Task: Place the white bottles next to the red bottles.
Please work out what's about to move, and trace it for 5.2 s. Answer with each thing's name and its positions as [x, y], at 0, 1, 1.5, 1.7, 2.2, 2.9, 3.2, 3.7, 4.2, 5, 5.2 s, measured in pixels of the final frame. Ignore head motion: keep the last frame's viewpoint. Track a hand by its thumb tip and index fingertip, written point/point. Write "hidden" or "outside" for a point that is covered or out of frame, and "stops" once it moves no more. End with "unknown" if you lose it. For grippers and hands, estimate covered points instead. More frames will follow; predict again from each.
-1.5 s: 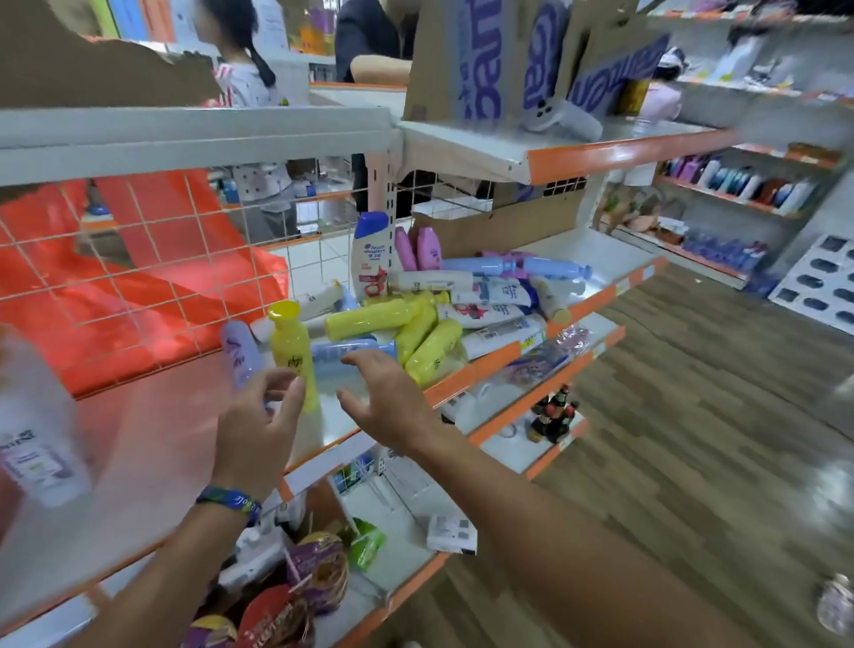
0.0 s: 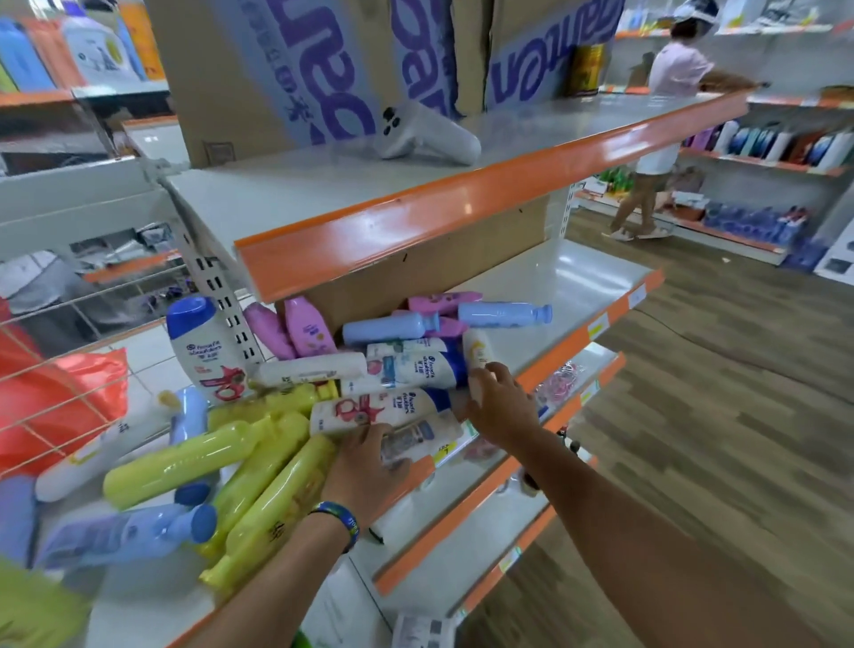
white Pantene bottle with gold cap: [420, 437] [424, 412] [355, 397] [275, 422] outside hidden hidden hidden hidden outside outside
white Pantene bottle with gold cap: [478, 354] [495, 366] [422, 376] [382, 415] outside outside outside outside outside outside outside
left hand: [407, 459]/[396, 438] [415, 441]/[404, 412] [364, 423]/[354, 408] [303, 442]/[297, 439] outside outside outside outside unknown
right hand: [468, 401]/[473, 374] [475, 413]/[460, 380] [398, 338]/[408, 326] [349, 346]/[353, 334] outside outside outside outside outside outside outside

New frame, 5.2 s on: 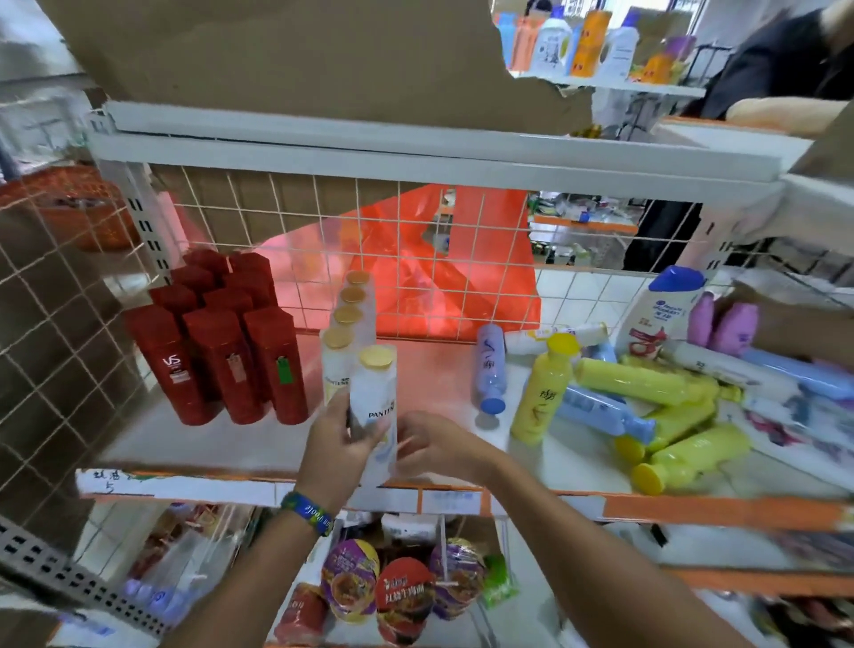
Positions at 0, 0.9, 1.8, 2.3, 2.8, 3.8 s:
white Pantene bottle with gold cap: [375, 408] [423, 360] [400, 343] [392, 336] stops
left hand: [389, 420]/[382, 387] [392, 409]/[391, 385] [383, 410]/[386, 390] [413, 416]/[410, 388] [536, 429]/[525, 397] [708, 412]/[699, 384]
right hand: [401, 467]/[388, 442] [409, 399]/[420, 376] [391, 388]/[407, 369] [417, 395]/[433, 361] [539, 427]/[547, 398] [729, 400]/[741, 375]

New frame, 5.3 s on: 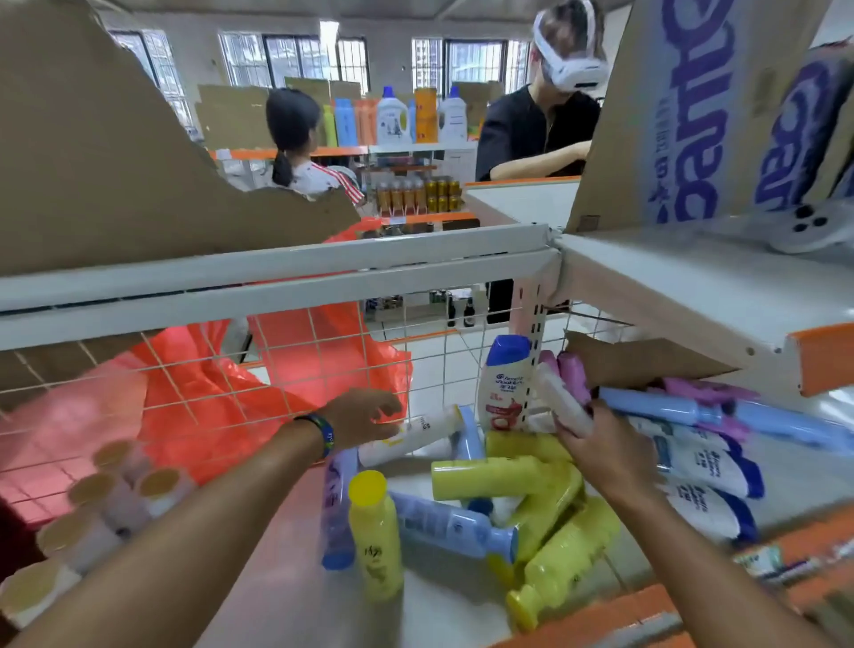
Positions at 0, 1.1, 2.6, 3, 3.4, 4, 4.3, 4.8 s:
white Pantene bottle with gold cap: [411, 436] [412, 405] outside outside outside outside [123, 634] [167, 626]
white Pantene bottle with gold cap: [560, 398] [501, 417] [192, 551] [185, 584] [157, 575] [150, 533] stops
left hand: [392, 428]/[395, 411] [403, 441]/[405, 411] outside/[17, 616] outside outside outside/[96, 601] [182, 619]/[135, 580] outside
right hand: [556, 419]/[584, 414] [495, 443]/[519, 439] [184, 587]/[195, 549] [182, 614]/[203, 564] [154, 609]/[183, 561] outside outside outside/[198, 628]

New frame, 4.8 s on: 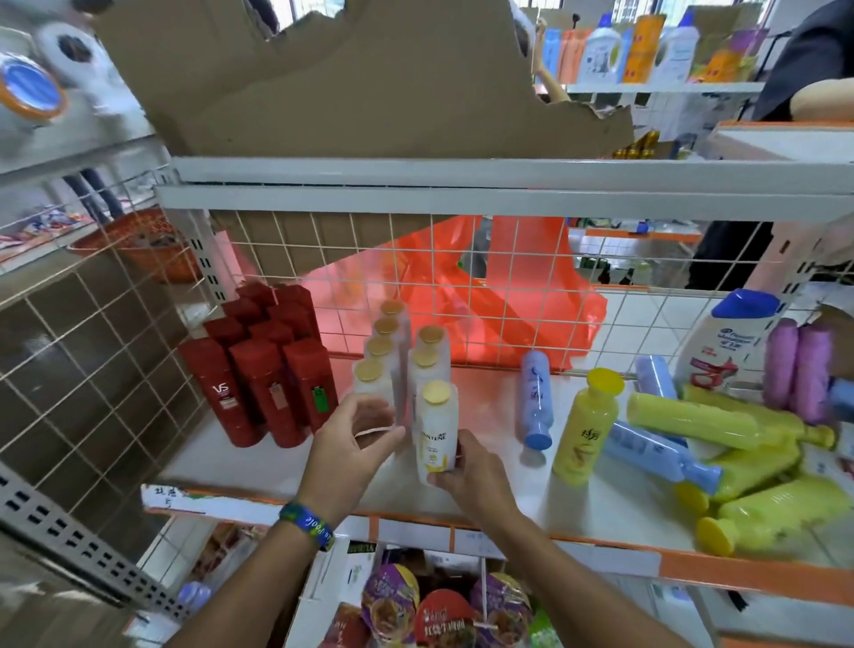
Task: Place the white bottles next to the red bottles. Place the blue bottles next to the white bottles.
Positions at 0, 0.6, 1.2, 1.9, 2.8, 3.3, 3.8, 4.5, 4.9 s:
white Pantene bottle with gold cap: [436, 430] [423, 419] stops
yellow shampoo bottle: [587, 428] [587, 428] [587, 428] [587, 428] [588, 423] [593, 426] [653, 446] outside outside
left hand: [403, 429]/[391, 405] [397, 450]/[395, 444] [423, 457]/[421, 452] [520, 494]/[521, 484] [518, 445]/[519, 430] [537, 446]/[534, 433] [548, 437]/[529, 432] [556, 433]/[521, 430] [542, 433]/[516, 431]
right hand: [430, 479]/[440, 444] [414, 465]/[433, 438] [448, 464]/[453, 441] [573, 494]/[587, 477] [563, 444]/[592, 423] [576, 442]/[593, 426] [627, 463]/[659, 451] outside [843, 477]/outside

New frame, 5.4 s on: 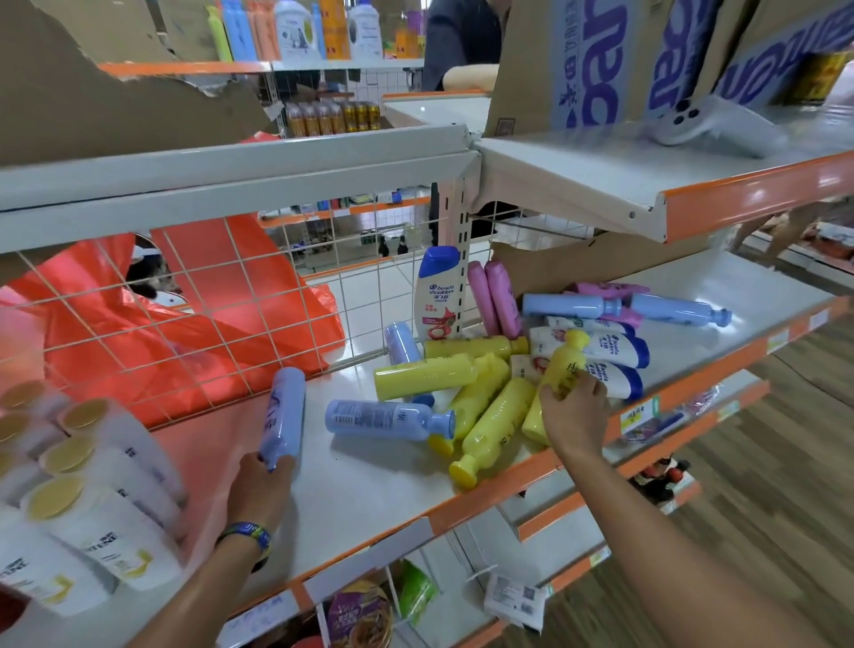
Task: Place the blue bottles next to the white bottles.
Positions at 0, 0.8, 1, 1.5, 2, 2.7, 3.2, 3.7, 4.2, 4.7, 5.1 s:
yellow shampoo bottle: [556, 385] [535, 428] stops
blue bottle with dark blue cap: [282, 417] [274, 423] [268, 418] [225, 438] [218, 469] [218, 448] [206, 409] [195, 400] stops
light blue shampoo bottle: [387, 420] [387, 420] [387, 420] [387, 420] [387, 420] [387, 420] [387, 420] [387, 420] [387, 420] [364, 414] [358, 405]
left hand: [284, 461]/[276, 472] [271, 461]/[266, 458] [251, 448]/[251, 445] [202, 426]/[192, 432] [173, 441]/[193, 400] [224, 447]/[180, 396] [214, 480]/[191, 445] [210, 496]/[192, 458] [287, 469]/[276, 431] [354, 439]/[354, 400] [346, 437]/[345, 406]
right hand: [546, 386]/[580, 375] [525, 397]/[541, 402] [507, 387]/[513, 375] [343, 429]/[340, 404] [248, 524]/[245, 473] [233, 499]/[242, 449] [213, 451]/[230, 421] [200, 447]/[223, 416] [299, 393]/[318, 355] [418, 359]/[423, 336] [431, 360]/[389, 357]

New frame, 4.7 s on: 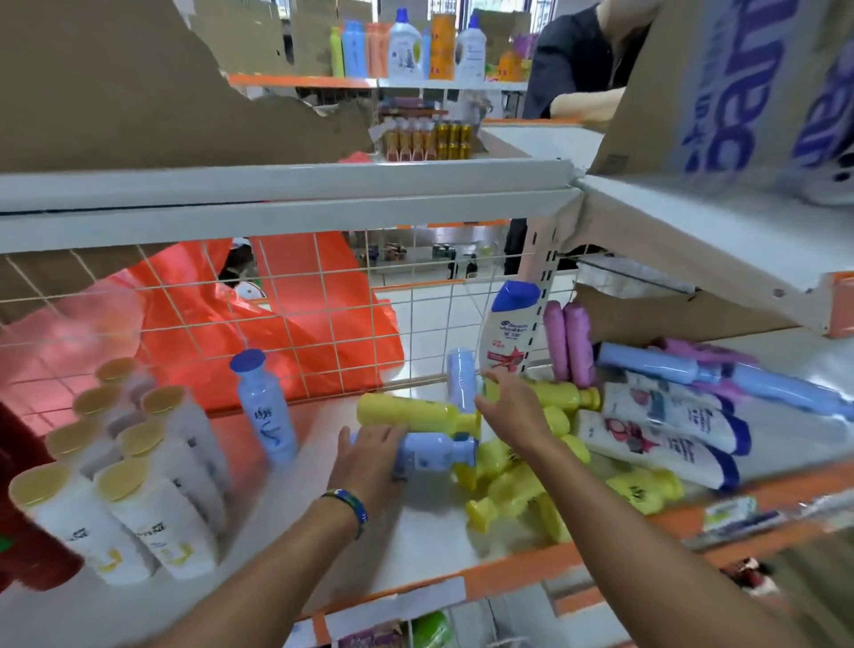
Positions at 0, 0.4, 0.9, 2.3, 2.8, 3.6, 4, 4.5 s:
light blue shampoo bottle: [416, 452] [413, 445] [377, 427] [306, 455] [235, 487] [170, 545] [153, 552] [150, 548]
light blue shampoo bottle: [462, 383] [462, 383] [464, 389] [416, 378] [370, 426] [340, 444] [305, 438] [277, 427]
left hand: [400, 467]/[406, 426] [393, 466]/[397, 432] [375, 462]/[373, 432] [346, 484]/[326, 456] [294, 497]/[270, 459] [242, 545]/[214, 496] [235, 548]/[209, 501] [232, 552]/[204, 510]
right hand: [478, 396]/[487, 372] [492, 399]/[448, 386] [476, 422]/[441, 396] [400, 335]/[415, 334] [349, 395]/[372, 377] [329, 491]/[346, 456] [292, 486]/[310, 452] [266, 481]/[291, 449]

